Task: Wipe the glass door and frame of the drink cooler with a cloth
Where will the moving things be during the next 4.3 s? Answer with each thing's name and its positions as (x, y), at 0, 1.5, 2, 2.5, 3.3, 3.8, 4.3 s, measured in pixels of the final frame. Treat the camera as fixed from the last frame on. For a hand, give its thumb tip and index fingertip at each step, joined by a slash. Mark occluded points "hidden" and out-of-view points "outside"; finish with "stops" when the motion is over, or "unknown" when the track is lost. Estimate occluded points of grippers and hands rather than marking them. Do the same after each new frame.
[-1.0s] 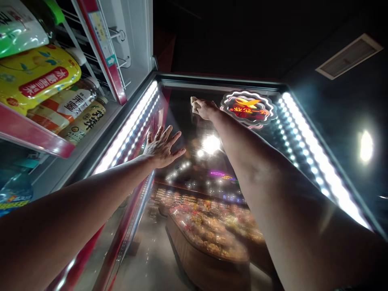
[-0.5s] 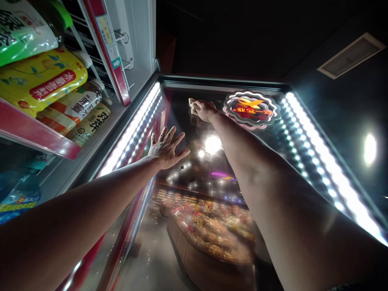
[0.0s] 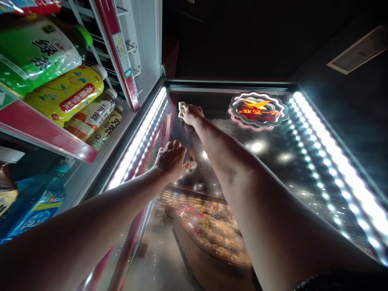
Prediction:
small light-colored cloth: (182, 110) (185, 119) (211, 119) (237, 119) (273, 126) (281, 132) hidden
left hand: (195, 163)/(184, 154) (196, 232)/(184, 182) (196, 233)/(190, 186) (187, 223)/(188, 186) (214, 223)/(195, 185) (213, 221)/(201, 189) (220, 228)/(204, 189)
right hand: (180, 113)/(180, 107) (183, 121)/(183, 114) unknown

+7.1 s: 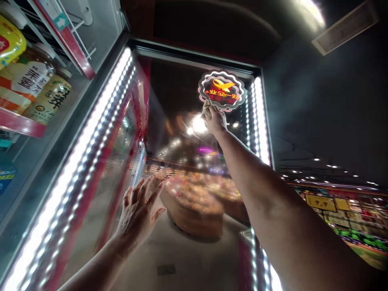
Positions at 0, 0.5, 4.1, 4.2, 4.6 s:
small light-colored cloth: (207, 110) (193, 112) hidden hidden (163, 120)
right hand: (205, 114)/(200, 110) (194, 115)/(190, 110) unknown

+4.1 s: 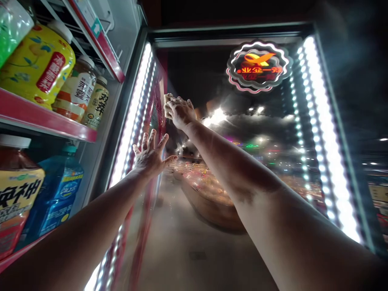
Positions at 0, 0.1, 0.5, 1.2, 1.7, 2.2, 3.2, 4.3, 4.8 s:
small light-colored cloth: hidden hidden (194, 112) (215, 108) (216, 114) (233, 109) (258, 106) (277, 114) (297, 112)
left hand: (176, 154)/(166, 134) (176, 154)/(166, 134) (176, 154)/(166, 135) (175, 154)/(165, 135) (174, 153)/(165, 135) (182, 144)/(167, 135) (204, 147)/(192, 125) stops

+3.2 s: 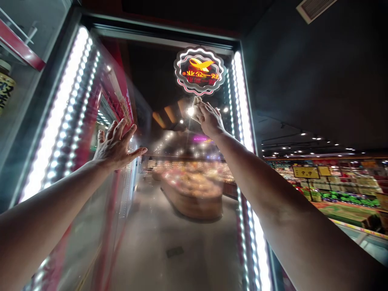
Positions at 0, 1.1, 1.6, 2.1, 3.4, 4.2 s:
small light-colored cloth: (197, 107) (212, 115) (227, 114) (225, 123) (221, 125) (207, 126)
left hand: (146, 146)/(136, 125) (146, 146)/(137, 126) (146, 147)/(136, 125) (146, 147)/(132, 125) (139, 176)/(141, 153) (140, 173)/(144, 153)
right hand: (196, 114)/(191, 107) (213, 119)/(206, 111) (227, 121)/(222, 112) (226, 128)/(219, 120) (222, 131)/(213, 122) (208, 131)/(202, 122)

